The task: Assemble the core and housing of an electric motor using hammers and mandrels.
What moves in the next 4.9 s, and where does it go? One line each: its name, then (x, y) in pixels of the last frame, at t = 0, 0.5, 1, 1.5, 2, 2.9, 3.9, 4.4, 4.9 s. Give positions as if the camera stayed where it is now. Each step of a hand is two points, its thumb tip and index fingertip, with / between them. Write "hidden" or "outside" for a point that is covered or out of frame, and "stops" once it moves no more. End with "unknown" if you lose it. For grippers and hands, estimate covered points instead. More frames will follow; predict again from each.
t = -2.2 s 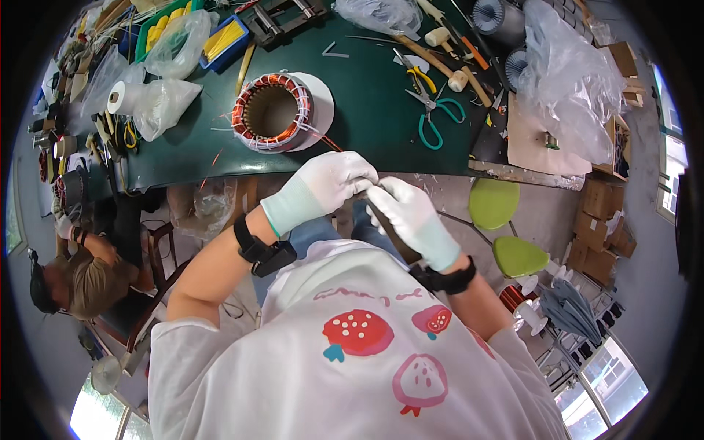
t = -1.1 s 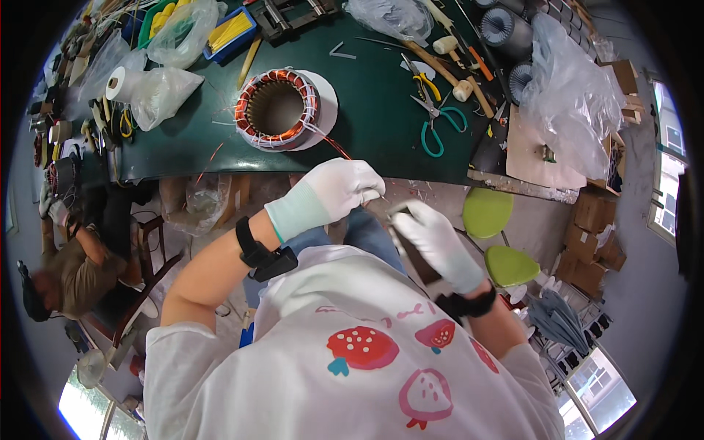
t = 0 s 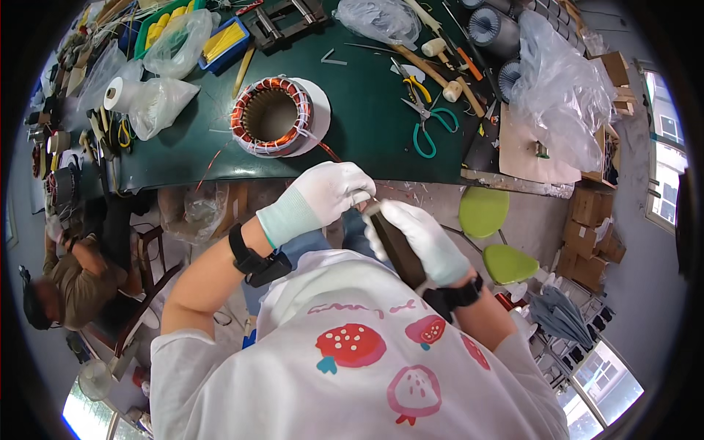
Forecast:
dark folded metal wire scraper: (396, 246) (386, 241) (408, 246) (389, 242) (403, 254) (397, 229) (421, 250) (385, 219) (372, 247)
left hand: (363, 196)/(365, 194) (367, 200)/(368, 196) (364, 200)/(365, 198) (364, 199)/(365, 196) (366, 203)/(366, 199) (366, 203)/(364, 201) (281, 55)/(288, 49) (323, 166)/(326, 154) (330, 196)/(337, 190)
right hand: (390, 206)/(372, 221) (388, 201)/(368, 216) (381, 224)/(389, 214) (378, 209)/(370, 217) (398, 203)/(371, 222) (376, 222)/(388, 215) (419, 226)/(415, 217) (361, 228)/(377, 200) (349, 212)/(347, 212)

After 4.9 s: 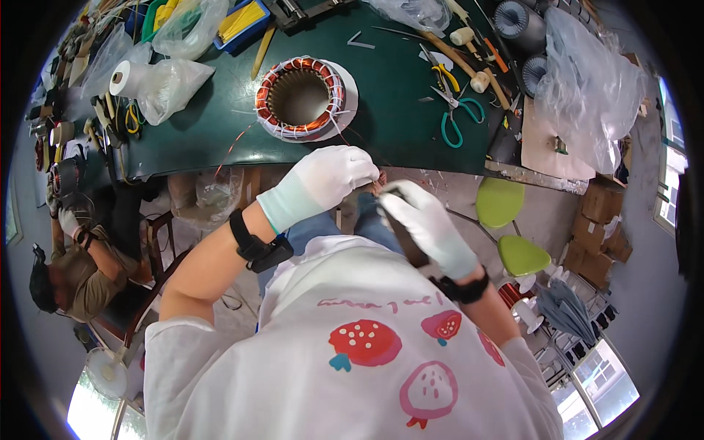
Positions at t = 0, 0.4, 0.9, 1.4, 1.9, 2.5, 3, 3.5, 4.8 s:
dark folded metal wire scraper: (405, 235) (391, 222) (408, 238) (415, 236) (392, 220) (398, 222) (426, 243) (405, 197) (417, 247)
left hand: (364, 182)/(370, 176) (373, 177)/(375, 174) (373, 180)/(375, 176) (373, 177)/(374, 173) (375, 177)/(376, 173) (380, 175)/(381, 171) (376, 173)/(379, 170) (377, 172)/(378, 170) (371, 172)/(375, 168)
right hand: (383, 199)/(379, 199) (384, 186)/(372, 194) (387, 195)/(381, 200) (396, 206)/(396, 206) (391, 192)/(379, 200) (405, 177)/(380, 196) (398, 203)/(396, 199) (391, 199)/(399, 189) (411, 190)/(386, 205)

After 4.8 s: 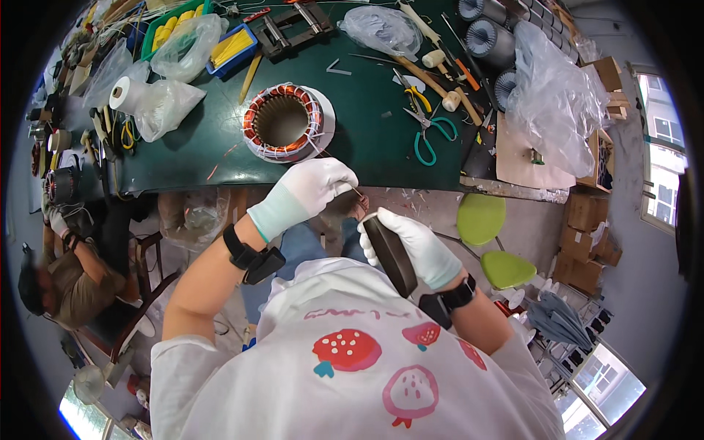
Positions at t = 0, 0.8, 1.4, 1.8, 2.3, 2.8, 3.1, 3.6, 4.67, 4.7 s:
dark folded metal wire scraper: (389, 256) (369, 237) (366, 201) (378, 236) (377, 234) (399, 249) (430, 248) (415, 263) (416, 261) (420, 265)
left hand: (345, 188)/(349, 184) (344, 187)/(349, 183) (349, 187)/(352, 183) (350, 189)/(352, 185) (350, 184)/(355, 180) (346, 185)/(351, 179) (320, 192)/(324, 182) (381, 224)/(386, 219) (389, 223)/(395, 222) (389, 224)/(395, 221)
right hand: (381, 202)/(359, 217) (355, 197)/(350, 205) (356, 206)/(367, 199) (366, 201)/(357, 213) (383, 186)/(354, 203) (399, 202)/(377, 217) (422, 221)/(418, 219) (399, 242)/(399, 236) (417, 230)/(400, 245) (418, 232)/(403, 248)

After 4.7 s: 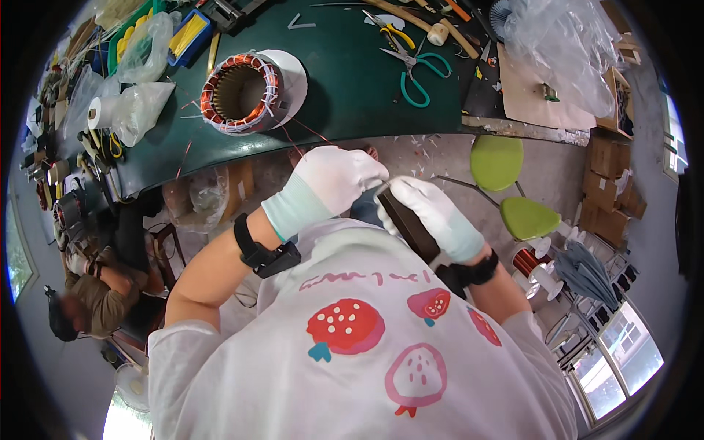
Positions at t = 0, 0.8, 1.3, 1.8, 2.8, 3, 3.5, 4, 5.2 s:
dark folded metal wire scraper: (408, 224) (422, 233) (419, 222) (401, 211) (397, 186) (407, 196) (409, 201) (408, 222) (431, 228)
left hand: (369, 179)/(377, 175) (370, 180)/(374, 176) (373, 164)/(378, 160) (375, 163)/(379, 161) (370, 180)/(373, 178) (369, 179)/(374, 176) (372, 185)/(374, 182) (373, 180)/(376, 176) (376, 177)/(381, 172)
right hand: (401, 186)/(387, 206) (390, 198)/(389, 197) (395, 190)/(399, 191) (407, 166)/(384, 187) (386, 192)/(393, 184) (388, 199)/(394, 188) (394, 199)/(396, 195) (403, 181)/(388, 206) (405, 199)/(405, 195)

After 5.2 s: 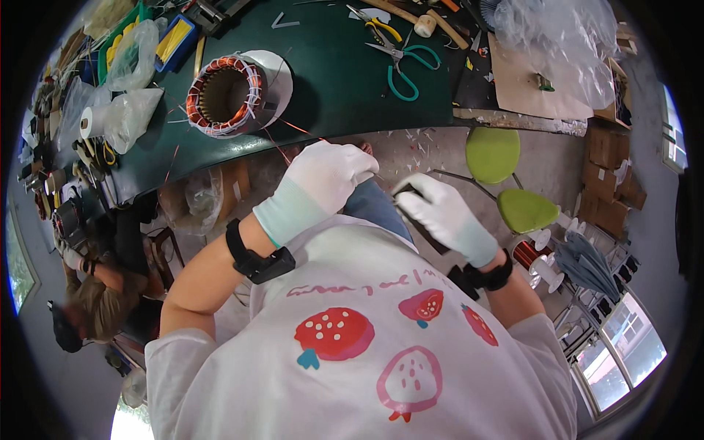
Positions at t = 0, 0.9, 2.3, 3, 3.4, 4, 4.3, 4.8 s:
dark folded metal wire scraper: (420, 224) (417, 188) hidden (444, 124) hidden hidden hidden hidden
left hand: (362, 174)/(368, 169) (372, 186)/(374, 179) (363, 30)/(365, 16) outside (365, 39)/(363, 34) outside outside outside
right hand: (392, 196)/(392, 191) (408, 190)/(413, 181) (379, 121)/(366, 122) (446, 116)/(459, 103) (414, 24)/(427, 7) outside outside outside

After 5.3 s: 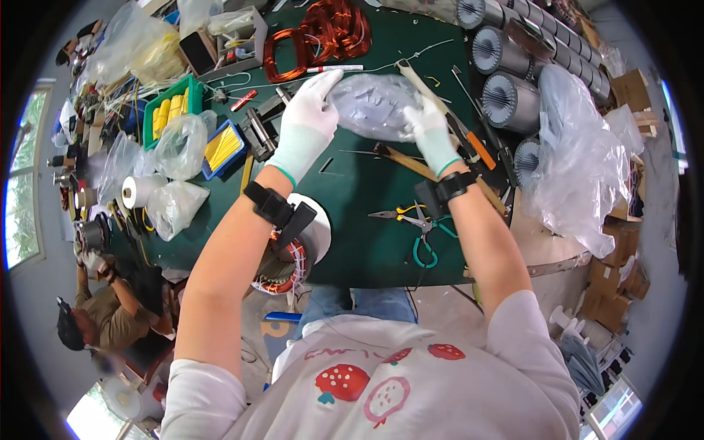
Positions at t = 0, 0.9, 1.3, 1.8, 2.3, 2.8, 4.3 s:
clear plastic bag of insulation paper pieces: (374, 107) (149, 161) (100, 158) (121, 142) (121, 142) (121, 142) (141, 125)
left hand: (321, 108)/(331, 74) (218, 271)/(213, 256) (205, 289)/(199, 276) (199, 293)/(195, 281) (168, 257)/(159, 244) (125, 140)/(125, 138) (130, 113)/(130, 112)
right hand: (398, 109)/(404, 96) (206, 64)/(213, 50) (118, 97)/(116, 85) (185, 125)/(196, 114) (216, 175)/(223, 171) (412, 278)/(413, 258) (415, 270)/(410, 260)

